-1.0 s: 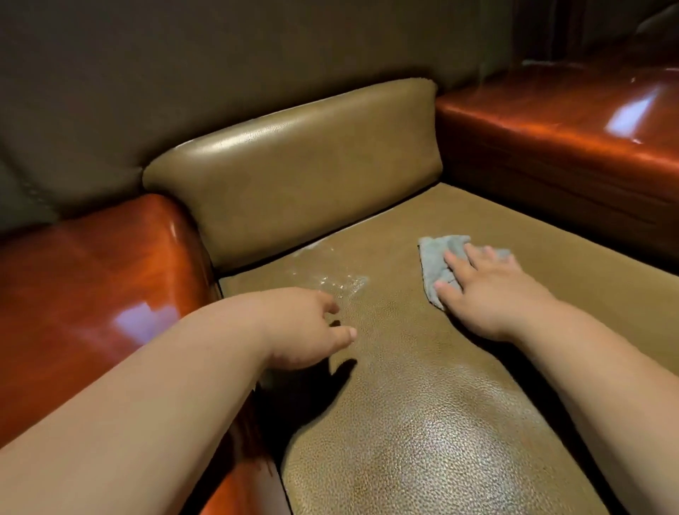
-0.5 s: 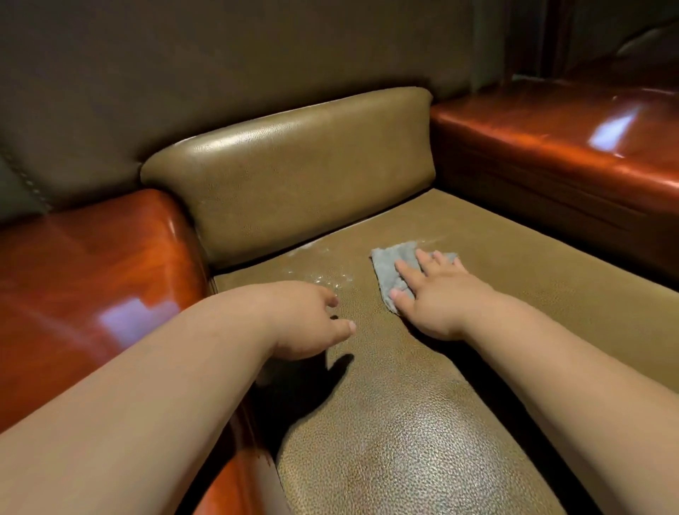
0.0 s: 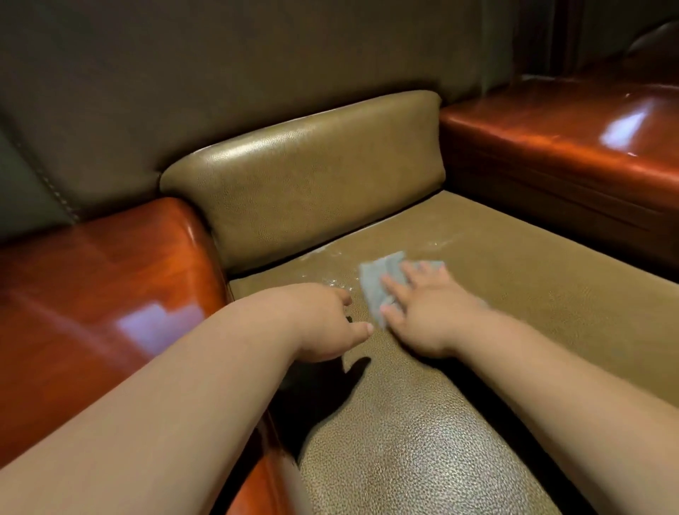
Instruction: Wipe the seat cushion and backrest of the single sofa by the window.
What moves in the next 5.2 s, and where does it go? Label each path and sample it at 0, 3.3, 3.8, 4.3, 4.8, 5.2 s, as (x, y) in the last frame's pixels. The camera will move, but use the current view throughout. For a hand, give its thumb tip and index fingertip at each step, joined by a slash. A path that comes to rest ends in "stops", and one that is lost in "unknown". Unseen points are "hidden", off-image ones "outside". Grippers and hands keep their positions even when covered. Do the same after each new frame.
small gray-blue cleaning cloth: (389, 280) (309, 347) (331, 420) (379, 310) (358, 258) (317, 314)
left hand: (372, 322)/(351, 294) (291, 365)/(266, 349) (299, 351)/(274, 348) (298, 333)/(280, 331) (302, 301)/(276, 307) (310, 296)/(284, 290)
right hand: (383, 299)/(387, 271) (304, 379)/(283, 339) (339, 460)/(309, 392) (375, 333)/(373, 289) (350, 277)/(355, 254) (330, 369)/(323, 337)

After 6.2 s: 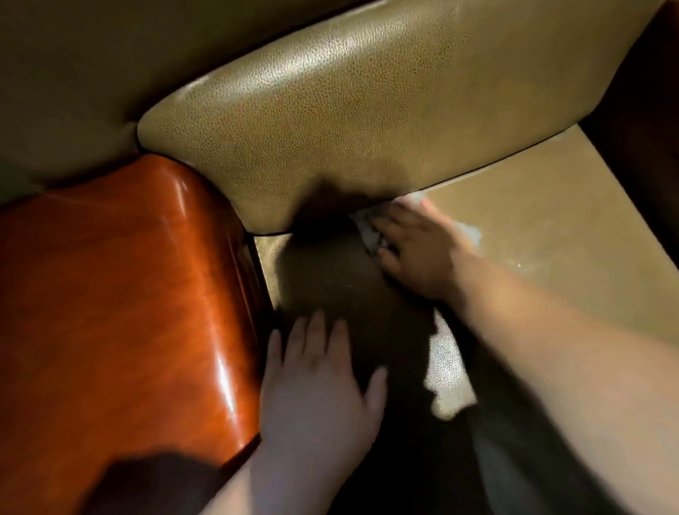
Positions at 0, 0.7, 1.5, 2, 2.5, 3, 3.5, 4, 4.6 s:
small gray-blue cleaning cloth: (401, 221) (509, 184) (531, 186) (543, 166) (562, 173) (587, 182) (547, 215) (651, 263) outside
left hand: (377, 369)/(339, 327) (345, 260)/(316, 229) (427, 221)/(390, 199) (415, 227)/(381, 207) (416, 231)/(383, 204) (414, 232)/(381, 205) (414, 231)/(381, 204) (415, 232)/(382, 203) (420, 232)/(384, 206)
right hand: (378, 252)/(375, 223) (483, 207)/(480, 180) (481, 208)/(485, 181) (506, 192)/(511, 163) (536, 209)/(552, 176) (563, 220)/(583, 187) (537, 261)/(547, 223) (627, 296)/(653, 259) outside

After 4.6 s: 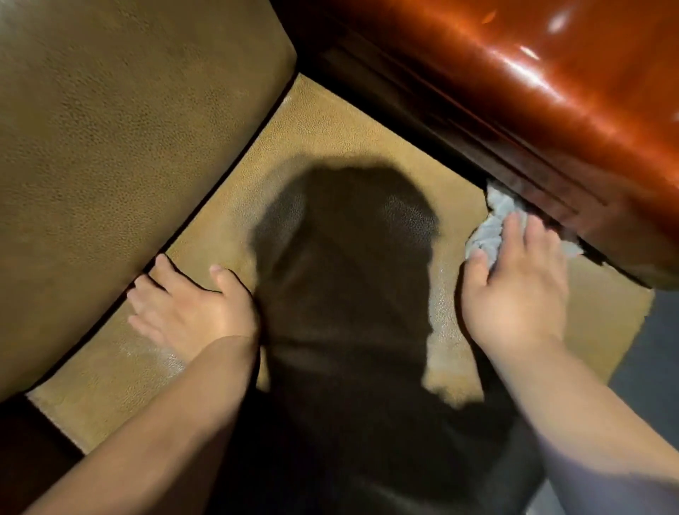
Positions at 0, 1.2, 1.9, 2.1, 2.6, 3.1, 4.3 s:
small gray-blue cleaning cloth: (503, 225) (431, 289) (481, 214) (566, 276) (448, 337) hidden hidden
left hand: (212, 272)/(158, 267) (218, 287)/(167, 272) (374, 354)/(343, 296) (375, 355)/(344, 297) (372, 367)/(347, 305) unknown
right hand: (484, 248)/(519, 217) (408, 355)/(414, 297) (463, 235)/(477, 194) (528, 324)/(555, 278) (468, 390)/(447, 347) unknown

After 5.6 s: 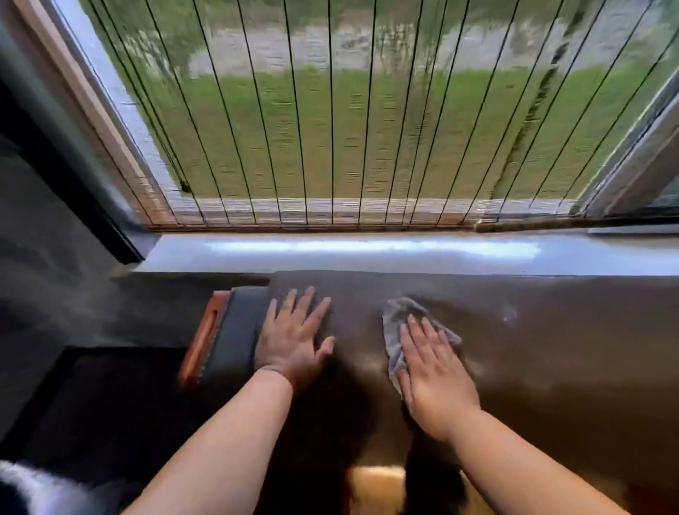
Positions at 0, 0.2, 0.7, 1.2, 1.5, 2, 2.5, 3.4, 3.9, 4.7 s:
small gray-blue cleaning cloth: (408, 327) (406, 310) (405, 292) (405, 282) (350, 263) (375, 259) (419, 268) (445, 267) (447, 271) (447, 277)
left hand: (331, 334)/(327, 297) (331, 321)/(325, 287) (331, 302)/(327, 268) (332, 294)/(326, 262) (329, 294)/(322, 263) (329, 293)/(323, 262) (329, 293)/(323, 262) (332, 282)/(317, 254) (325, 272)/(311, 256) (353, 257)/(327, 243)
right hand: (401, 366)/(407, 330) (400, 349)/(406, 312) (397, 329)/(403, 297) (396, 324)/(402, 292) (344, 282)/(345, 257) (367, 275)/(370, 250) (409, 289)/(412, 263) (427, 288)/(434, 263) (429, 294)/(435, 267) (432, 301)/(433, 272)

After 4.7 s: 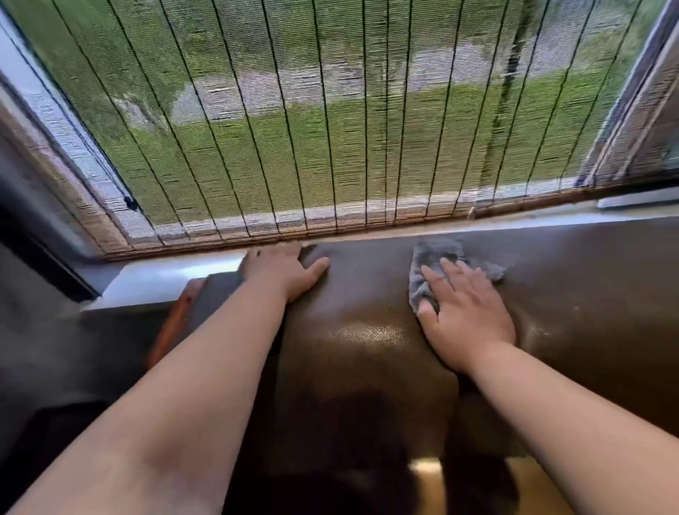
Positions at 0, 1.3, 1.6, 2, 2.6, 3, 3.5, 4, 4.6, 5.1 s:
small gray-blue cleaning cloth: (441, 268) (440, 309) (505, 291) (483, 303) (573, 271) (569, 275) (648, 266) outside outside outside
left hand: (326, 259)/(297, 249) (356, 317)/(326, 284) (400, 331)/(374, 291) (403, 328)/(373, 290) (507, 302)/(475, 274) (507, 308)/(469, 275) (509, 311)/(467, 279) (500, 306)/(462, 279) (667, 296)/(607, 258) (656, 297)/(601, 261)
right hand: (426, 298)/(424, 265) (423, 362)/(421, 314) (490, 321)/(485, 282) (482, 333)/(467, 291) (565, 295)/(546, 259) (575, 301)/(550, 265) (650, 288)/(624, 251) outside/(657, 253) outside outside

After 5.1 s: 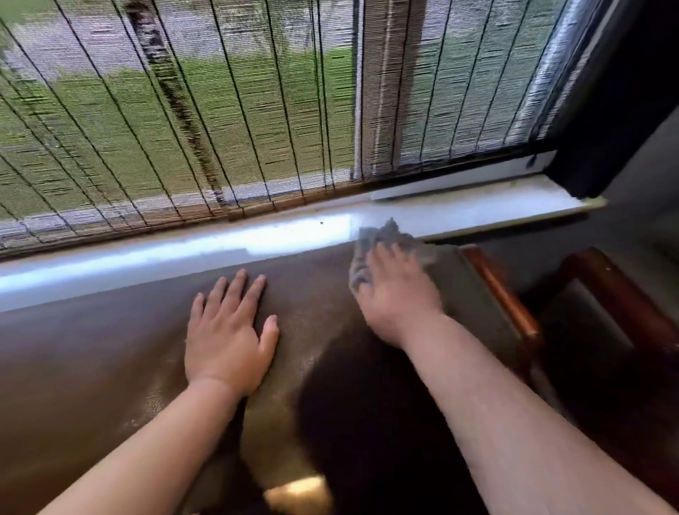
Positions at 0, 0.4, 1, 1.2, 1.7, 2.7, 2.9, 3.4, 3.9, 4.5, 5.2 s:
small gray-blue cleaning cloth: (382, 251) (406, 279) (305, 317) (79, 375) outside outside outside (93, 421) (274, 442) (378, 396) (401, 426)
left hand: (273, 314)/(260, 277) (274, 315)/(260, 278) outside outside outside outside outside (3, 424)/(39, 363) (141, 435)/(144, 361) (157, 416)/(158, 356) (343, 370)/(344, 316)
right hand: (366, 276)/(374, 244) (391, 304)/(404, 267) (268, 351)/(291, 309) (45, 435)/(61, 379) outside outside outside (54, 466)/(84, 415) (245, 433)/(302, 430) (363, 376)/(414, 394) (382, 418)/(413, 409)

